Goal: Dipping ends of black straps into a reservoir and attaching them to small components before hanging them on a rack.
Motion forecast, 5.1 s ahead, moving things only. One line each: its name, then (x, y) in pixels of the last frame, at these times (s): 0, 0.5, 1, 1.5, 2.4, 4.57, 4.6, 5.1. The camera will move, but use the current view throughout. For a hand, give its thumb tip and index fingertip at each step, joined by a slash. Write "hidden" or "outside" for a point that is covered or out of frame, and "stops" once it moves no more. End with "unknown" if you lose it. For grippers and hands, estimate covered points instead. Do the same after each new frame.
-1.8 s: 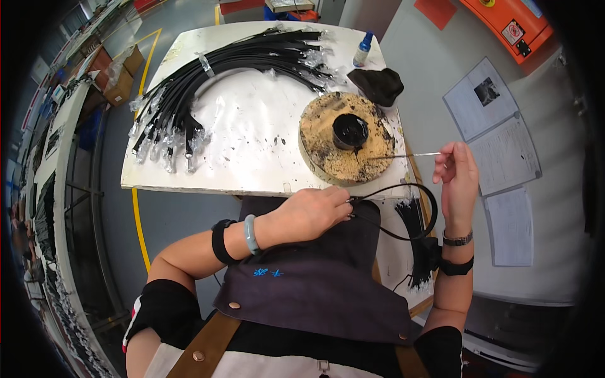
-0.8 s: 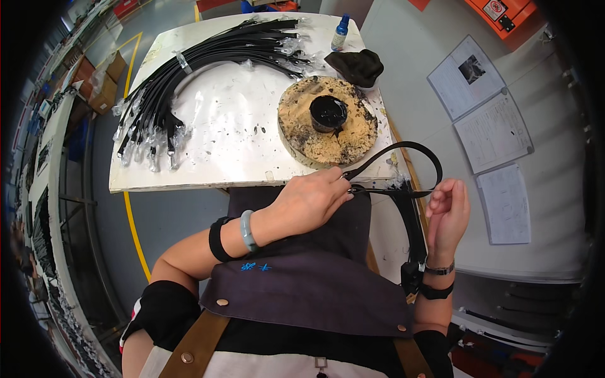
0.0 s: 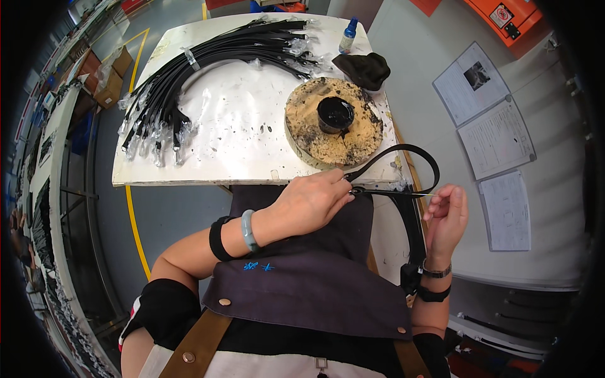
black strap with wrapped metal clasps: (433, 163) (429, 162) (427, 160) (426, 161) (418, 178) (423, 161) stops
thin metal applicator rod: (405, 193) (408, 194) (404, 193) (406, 193) (382, 110) (387, 141) (385, 132) (386, 111)
left hand: (350, 198)/(341, 194) (348, 199)/(340, 193) (346, 198)/(338, 194) (345, 197)/(337, 193) (317, 196)/(312, 215) (322, 194)/(314, 211) stops
right hand: (460, 189)/(442, 195) (470, 191)/(452, 196) (462, 189)/(443, 195) (468, 192)/(448, 196) (432, 90)/(418, 98) (431, 114)/(415, 126) (434, 110)/(418, 120) (441, 100)/(426, 104)

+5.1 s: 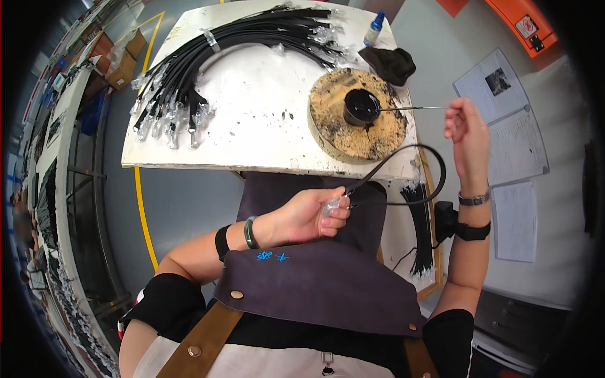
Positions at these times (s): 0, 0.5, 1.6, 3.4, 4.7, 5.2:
black strap with wrapped metal clasps: (441, 163) (455, 150) hidden (450, 146) (449, 144) (493, 179)
thin metal applicator rod: (411, 109) (414, 197) (413, 196) (419, 195) (399, 79) (399, 79)
left hand: (342, 187)/(335, 204) (360, 185)/(349, 201) unknown
right hand: (466, 103)/(451, 105) (474, 178)/(457, 186) (471, 182)/(452, 190) (475, 186)/(457, 193) (431, 88)/(432, 80) (456, 234)/(457, 228)

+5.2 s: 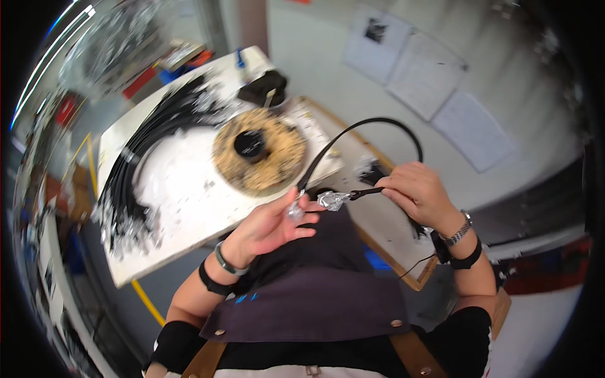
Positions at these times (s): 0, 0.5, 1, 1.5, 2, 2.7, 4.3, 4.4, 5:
black strap with wrapped metal clasps: (389, 121) (520, 210) (549, 227) (554, 237) (560, 237) (562, 229) (572, 222) (572, 222) hidden
left hand: (291, 186)/(299, 205) (406, 204)/(399, 215) (511, 168)/(506, 171) (577, 173)/(570, 163) (581, 176)/(576, 165) unknown
right hand: (387, 192)/(385, 186) (566, 173)/(560, 162) (552, 195)/(547, 187) (552, 199)/(548, 193) (557, 203)/(553, 197) (566, 200)/(563, 195) (524, 219)/(531, 216) (512, 219)/(518, 216) (409, 167)/(399, 181)

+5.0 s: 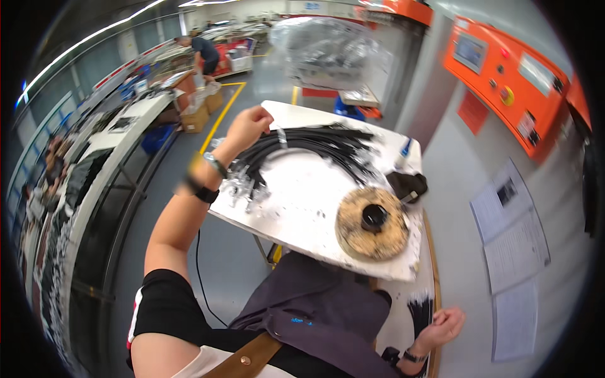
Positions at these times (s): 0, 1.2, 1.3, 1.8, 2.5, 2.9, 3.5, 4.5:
black strap with wrapped metal clasps: hidden (209, 100) (253, 148) (421, 247) (388, 227) (469, 234) (475, 238) (411, 282)
left hand: (271, 122)/(270, 124) (204, 110)/(212, 103) (251, 159)/(261, 150) (355, 248)/(367, 235) (330, 178)/(349, 184) (356, 282)/(371, 278) (394, 301)/(394, 296) (342, 286)/(339, 281)
right hand: (456, 311)/(443, 316) (437, 269)/(429, 272) (405, 270)/(412, 251) (454, 270)/(452, 257) (434, 300)/(427, 297) (486, 277)/(485, 262) (474, 273)/(476, 261) (407, 195)/(399, 197)

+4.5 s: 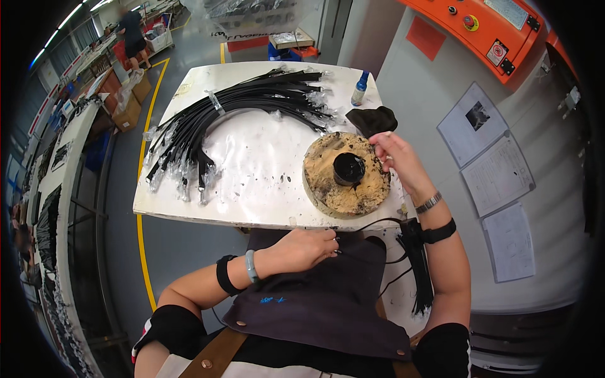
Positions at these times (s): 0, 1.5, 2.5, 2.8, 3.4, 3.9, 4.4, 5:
thin metal applicator rod: (374, 149) hidden (404, 197) (379, 167) (412, 234) (414, 245) (408, 246) (414, 246)
black strap with wrapped metal clasps: (408, 234) (436, 221) (430, 221) (414, 235) (441, 199) (443, 197) (439, 194) (436, 193)
left hand: (334, 256)/(329, 251) (348, 243)/(349, 237) (344, 245)/(346, 238) (339, 260)/(333, 261) (356, 257)/(355, 250) (363, 256)/(361, 248) stops

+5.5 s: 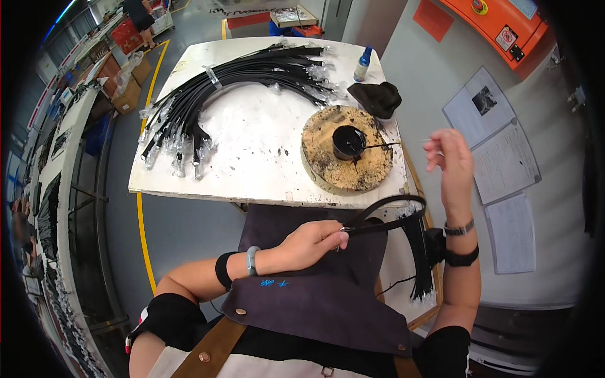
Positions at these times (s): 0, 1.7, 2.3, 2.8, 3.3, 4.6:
thin metal applicator rod: (392, 144) (388, 197) (404, 154) (395, 132) (404, 214) (406, 213)
black strap with wrapped metal clasps: (423, 202) hidden (430, 201) (427, 193) (443, 171) hidden
right hand: (450, 134)/(435, 135) (434, 165)/(421, 177) (452, 138)/(436, 145) (444, 127)/(431, 128) (460, 196)/(444, 201) (460, 198)/(444, 203)

